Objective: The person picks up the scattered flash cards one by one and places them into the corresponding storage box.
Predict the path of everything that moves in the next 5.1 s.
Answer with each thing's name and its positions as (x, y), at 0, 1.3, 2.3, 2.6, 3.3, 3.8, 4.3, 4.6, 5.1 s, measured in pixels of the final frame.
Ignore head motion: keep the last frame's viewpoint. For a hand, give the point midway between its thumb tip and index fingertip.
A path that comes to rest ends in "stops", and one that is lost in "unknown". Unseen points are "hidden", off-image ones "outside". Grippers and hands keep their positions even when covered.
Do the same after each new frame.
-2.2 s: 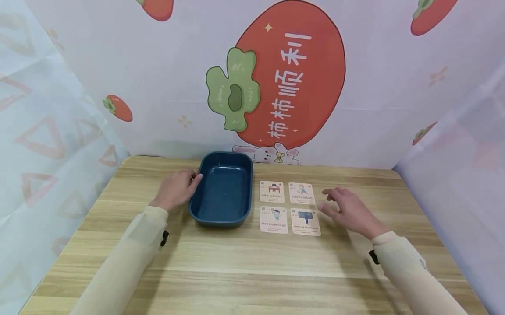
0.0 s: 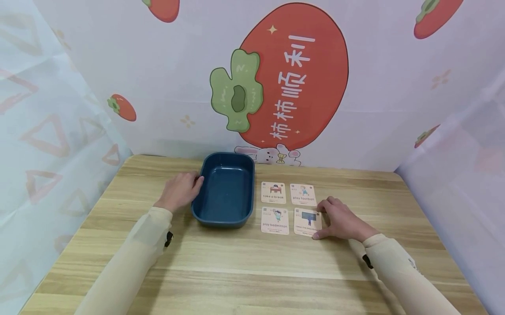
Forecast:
flash card with blackboard picture: (308, 222) (310, 220) (310, 213) (309, 210) (303, 197) (291, 190) (277, 185) (269, 184) (259, 184)
right hand: (315, 225) (321, 213) (324, 210) (323, 208) (318, 197) (306, 191) (292, 184) (283, 183) (272, 182)

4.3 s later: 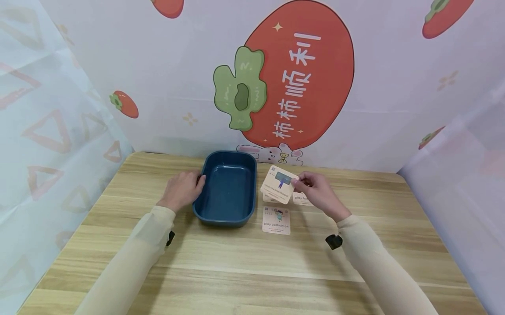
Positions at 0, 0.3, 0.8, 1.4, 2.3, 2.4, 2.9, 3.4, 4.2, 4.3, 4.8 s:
flash card with blackboard picture: (279, 185) (271, 184) (261, 183) (251, 185) (245, 191) (244, 191) (233, 195) stops
right hand: (294, 184) (285, 183) (274, 181) (264, 184) (254, 188) (253, 189) (253, 187) (257, 187) (271, 196) (272, 198) (280, 204)

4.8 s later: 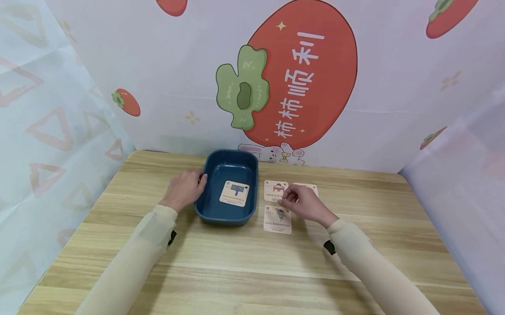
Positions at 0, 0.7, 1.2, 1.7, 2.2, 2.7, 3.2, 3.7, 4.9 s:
play badminton flash card: (277, 220) (277, 220) (277, 220) (278, 219) (278, 219) (279, 219) (280, 216) (279, 215) (278, 205)
right hand: (282, 203) (289, 216) (287, 223) (288, 223) (289, 222) (292, 217) (292, 213) (293, 211) (291, 202)

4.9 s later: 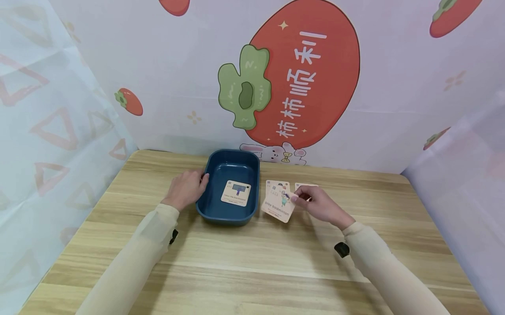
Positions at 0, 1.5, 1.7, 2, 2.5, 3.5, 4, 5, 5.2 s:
play badminton flash card: (279, 205) (264, 188) (261, 187) (256, 186) (250, 189) (244, 193) (243, 193) (228, 196) (228, 196)
right hand: (293, 202) (277, 186) (274, 186) (269, 186) (262, 189) (256, 191) (255, 190) (257, 189) (262, 189)

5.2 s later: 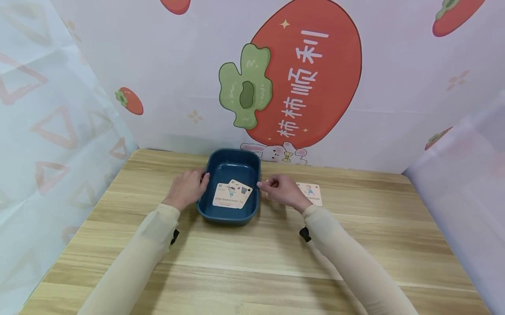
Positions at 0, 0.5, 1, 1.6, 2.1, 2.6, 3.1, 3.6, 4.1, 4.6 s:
right hand: (263, 189) (277, 191) (295, 192) (313, 193) (316, 195) (316, 196) (320, 195) (323, 192) stops

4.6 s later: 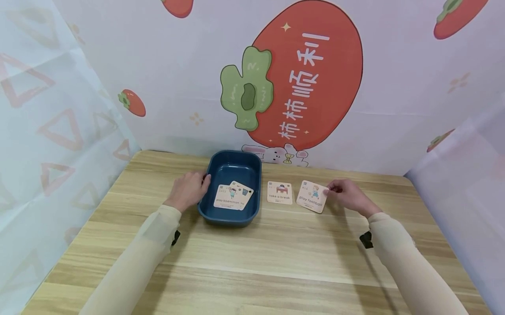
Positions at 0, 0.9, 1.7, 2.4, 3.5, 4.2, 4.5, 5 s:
play football flash card: (312, 197) (309, 187) (300, 180) (285, 181) (260, 188) (252, 192) (250, 195) (246, 199)
right hand: (327, 194) (324, 187) (316, 180) (301, 180) (274, 186) (266, 191) (262, 193) (258, 197)

